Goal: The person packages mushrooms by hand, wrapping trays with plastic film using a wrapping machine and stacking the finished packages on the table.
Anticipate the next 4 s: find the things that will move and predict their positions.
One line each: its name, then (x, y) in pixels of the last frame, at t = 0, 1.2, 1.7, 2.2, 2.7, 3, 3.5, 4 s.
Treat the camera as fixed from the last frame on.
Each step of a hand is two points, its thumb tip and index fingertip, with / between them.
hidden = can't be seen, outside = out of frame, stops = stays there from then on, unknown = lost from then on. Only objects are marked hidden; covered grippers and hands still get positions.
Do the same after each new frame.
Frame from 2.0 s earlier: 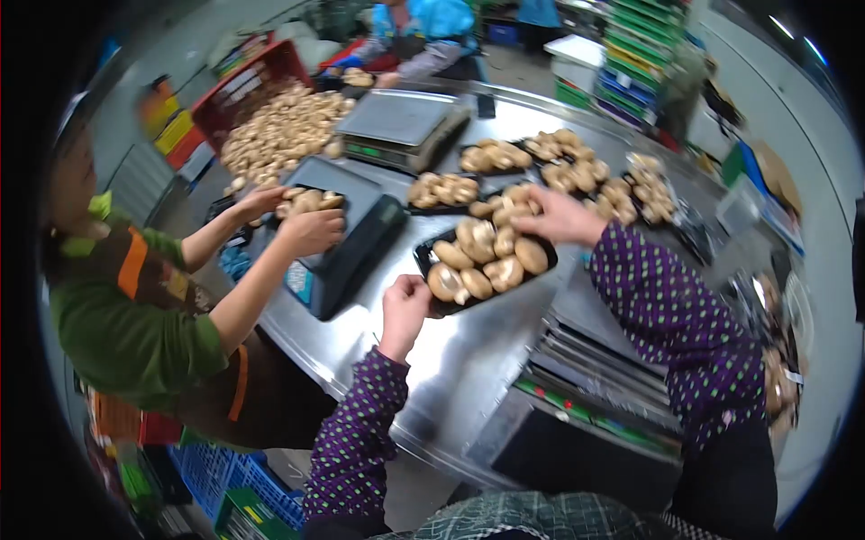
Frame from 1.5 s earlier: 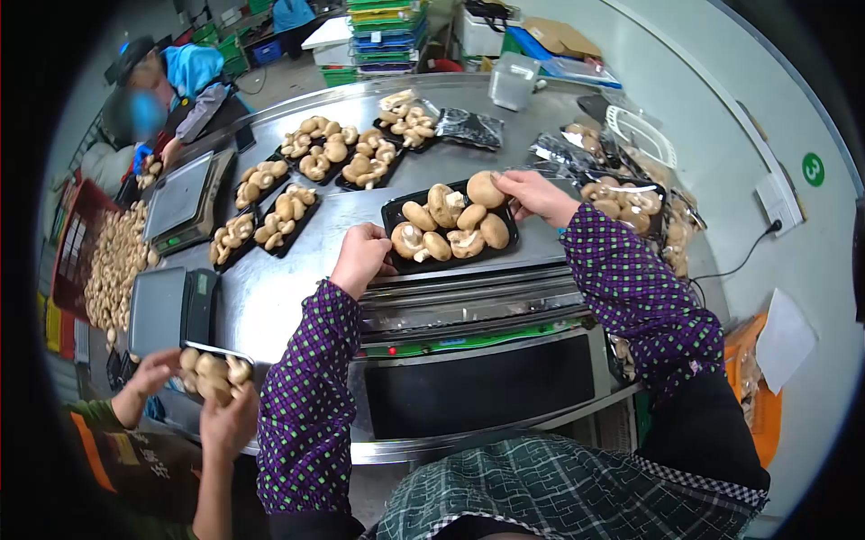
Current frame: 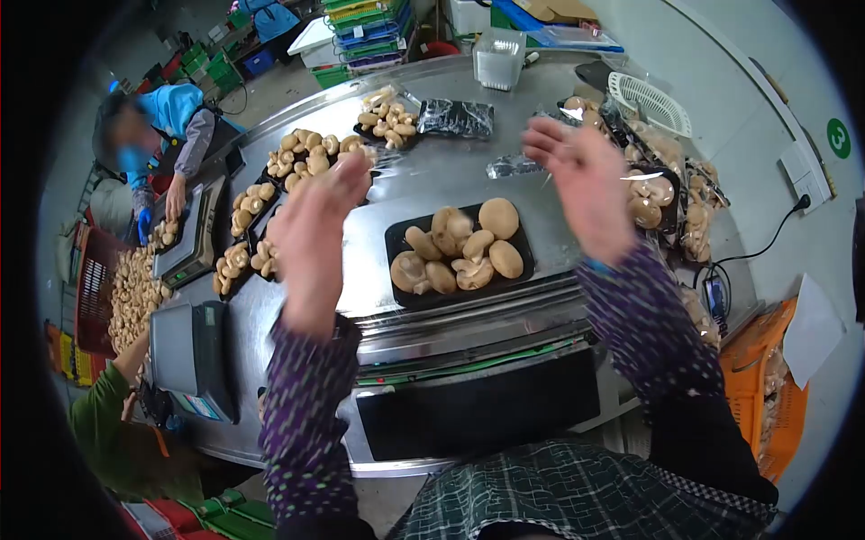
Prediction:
black tray of mushrooms: (458, 252) (485, 402) (500, 469) (561, 490) (700, 271) hidden hidden hidden
black tray of mushrooms: (293, 416) (293, 416) (293, 416) (293, 416) (293, 416) (295, 415) (299, 417) (299, 353)
clear plastic wrapping film: (459, 202) (481, 336) (474, 294) stops
left hand: (329, 200)/(349, 211) (366, 390)/(382, 406) (466, 461)/(465, 458) (548, 457)/(574, 447) (413, 422)/(417, 411) (252, 414)/(246, 410) (266, 428)/(269, 419) (249, 392)/(253, 376)
right hand: (571, 144)/(558, 152) (570, 366)/(564, 376) (538, 442)/(517, 447) (584, 447)/(575, 433) (739, 288)/(726, 297) (606, 344)/(613, 321) (290, 413)/(310, 396) (299, 333)/(324, 304)

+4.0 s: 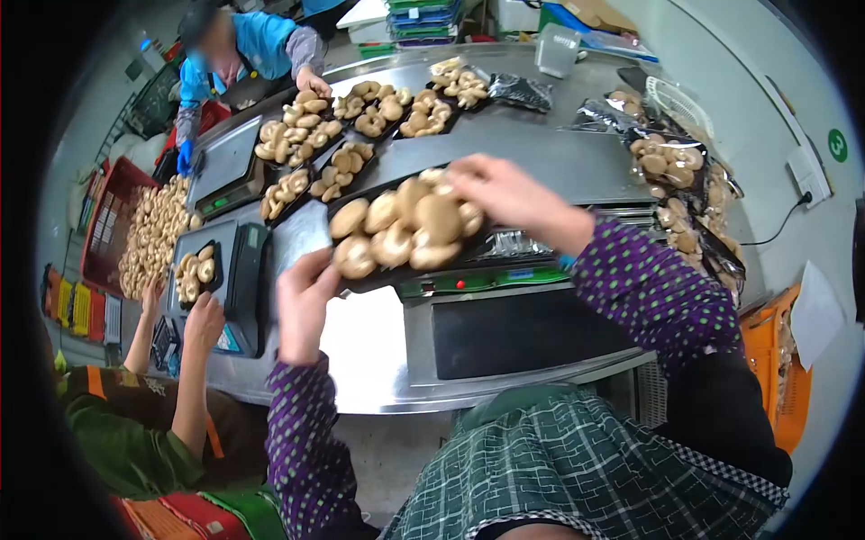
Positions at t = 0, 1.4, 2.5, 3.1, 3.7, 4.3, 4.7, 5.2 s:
black tray of mushrooms: (407, 227) (547, 168) (542, 303) (532, 409) (597, 404) (717, 186) stops
black tray of mushrooms: (305, 128) (305, 128) (305, 128) (305, 128) (305, 128) (305, 128) (438, 136) (549, 156)
clear plastic wrapping film: (520, 243) (518, 177) (536, 274) (546, 246) stops
left hand: (334, 268)/(339, 255) (497, 119)/(494, 126) (456, 313)/(454, 316) (509, 417)/(506, 415) (628, 396)/(624, 391) (510, 216)/(488, 200) (439, 119)/(416, 116) (534, 145)/(527, 121)
right hand: (447, 177)/(452, 175) (587, 116)/(580, 123) (630, 293)/(626, 299) (580, 387)/(573, 382) (662, 367)/(643, 358) (742, 190)/(731, 186) (734, 171)/(736, 168) (573, 139)/(570, 125)

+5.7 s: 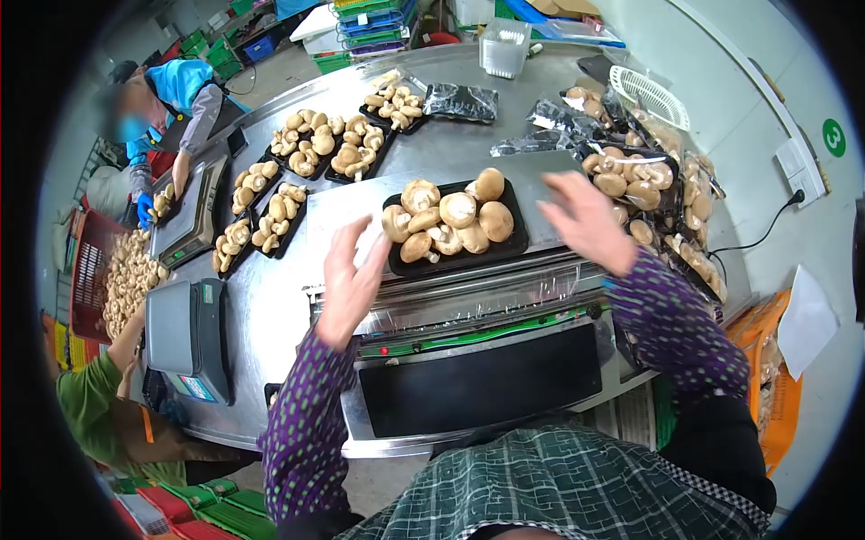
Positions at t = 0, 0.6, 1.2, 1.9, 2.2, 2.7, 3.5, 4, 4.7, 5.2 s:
black tray of mushrooms: (453, 223) (453, 223) (448, 224) (476, 373) (469, 374) (517, 432) (545, 484) (702, 164) (693, 161) (696, 158)
black tray of mushrooms: hidden hidden (163, 208) (163, 208) (163, 208) (163, 208) (163, 208) (163, 208) (336, 212) (455, 225)
clear plastic wrapping film: (466, 305) (486, 321) (450, 213) (473, 346) (467, 331) (475, 296) stops
left hand: (389, 244)/(371, 227) (338, 334)/(337, 369) (384, 198)/(389, 212) (394, 386)/(395, 381) (379, 385)/(385, 401) (483, 451)/(487, 444) (483, 510)/(561, 485) (511, 382)/(529, 373) (335, 181)/(299, 175) (464, 226)/(466, 174)
right hand: (543, 210)/(551, 188) (624, 276)/(621, 305) (486, 184)/(494, 175) (558, 369)/(562, 348) (581, 344)/(579, 353) (513, 436)/(513, 435) (615, 434)/(573, 437) (748, 198)/(728, 190) (722, 181)/(713, 198) (524, 210)/(536, 191)

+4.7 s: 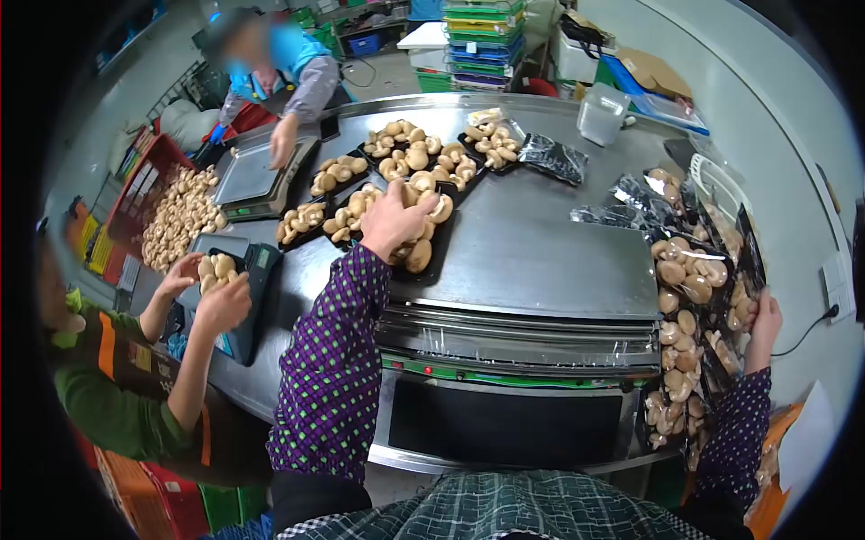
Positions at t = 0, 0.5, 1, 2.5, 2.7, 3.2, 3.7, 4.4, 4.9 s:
black tray of mushrooms: (414, 227) (529, 274) (528, 274) (509, 432) (500, 407) (488, 478) (506, 502) (709, 289) (720, 314)
clear plastic wrapping film: (514, 351) (514, 351) (513, 349) (500, 401) (507, 372) (524, 328) stops
left hand: (435, 201)/(398, 184) (543, 279)/(557, 232) (423, 327)/(399, 328) (441, 411)/(450, 414) (409, 370)/(420, 380) (463, 498)/(466, 495) (500, 494)/(511, 500) (308, 400)/(302, 390) (281, 384)/(285, 383)
right hand: (769, 288)/(757, 302) (597, 278)/(610, 264) (633, 337)/(646, 353) (577, 417)/(579, 405) (593, 407)/(591, 416) (527, 491)/(520, 486) (585, 491)/(566, 486) (699, 324)/(707, 304) (316, 409)/(343, 393)

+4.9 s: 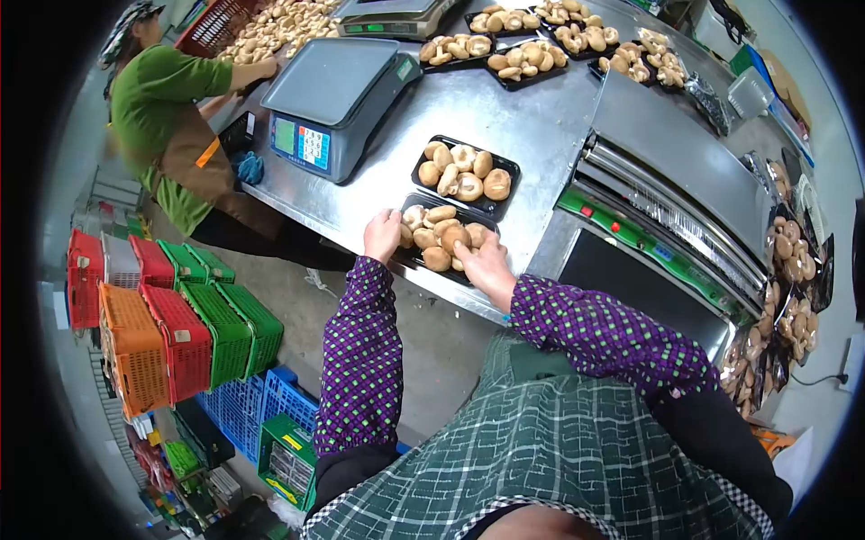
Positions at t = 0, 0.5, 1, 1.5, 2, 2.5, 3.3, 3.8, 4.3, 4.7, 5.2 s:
black tray of mushrooms: (800, 303) (797, 327) (797, 327) (797, 327) (797, 327) (797, 327) (797, 327) (797, 327) hidden hidden hidden
black tray of mushrooms: (443, 238) (556, 184) (721, 178) (721, 183) (721, 183) (751, 235) (595, 366) (653, 422) (799, 333) (817, 301) (817, 309)
clear plastic wrapping film: (655, 227) (655, 227) (655, 227) (640, 226) (652, 154) (664, 209) (580, 363) (664, 235) stops
left hand: (395, 211)/(394, 212) (474, 152)/(475, 156) (710, 147)/(690, 160) (656, 195)/(640, 198) (688, 111)/(681, 118) (711, 174)/(707, 172) (531, 324)/(516, 328) (711, 410)/(705, 402) (745, 328)/(738, 341) (480, 195)/(470, 196) (411, 189)/(412, 183)
right hand: (455, 244)/(484, 234) (634, 199)/(623, 184) (759, 196)/(753, 194) (750, 277)/(747, 285) (751, 170)/(745, 173) (797, 240)/(802, 236) (692, 397)/(685, 405) (673, 407)/(659, 398) (829, 359)/(824, 354) (837, 303)/(841, 300) (495, 169)/(517, 169)

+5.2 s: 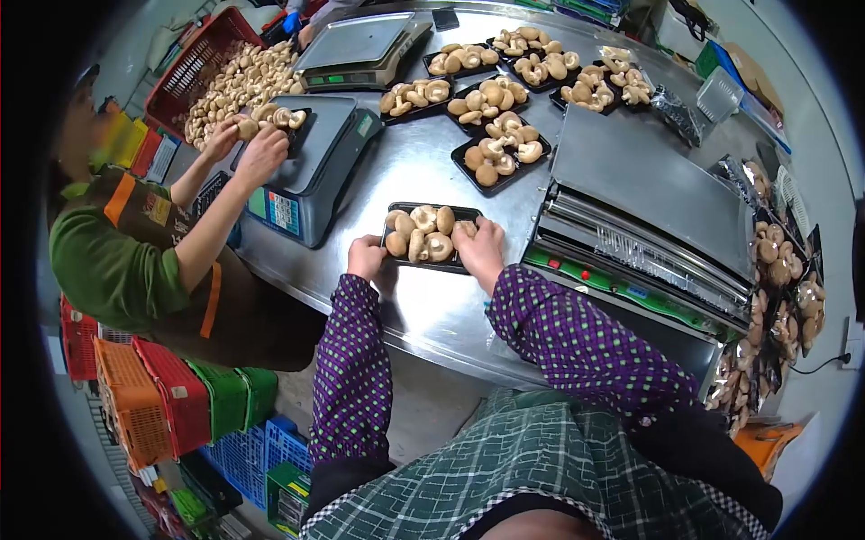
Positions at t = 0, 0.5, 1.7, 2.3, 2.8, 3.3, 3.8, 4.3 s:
black tray of mushrooms: (430, 236) (530, 187) (766, 202) (702, 270) (643, 336) (618, 408) (616, 464) (663, 385)
clear plastic wrapping film: (642, 256) (642, 256) (699, 179) (663, 254) (641, 310) (623, 402) (730, 307) (730, 307)
left hand: (382, 250)/(383, 242) (441, 216)/(441, 203) (715, 90)/(730, 119) (689, 217)/(676, 236) (598, 302)/(590, 312) (532, 366)/(534, 381) (696, 434)/(688, 416) (639, 319)/(653, 327)
right hand: (460, 226)/(484, 222) (611, 183)/(594, 184) (820, 202)/(814, 204) (758, 267)/(765, 261) (708, 360)/(704, 355) (701, 399)/(695, 408) (650, 436)/(643, 424) (737, 378)/(745, 354)

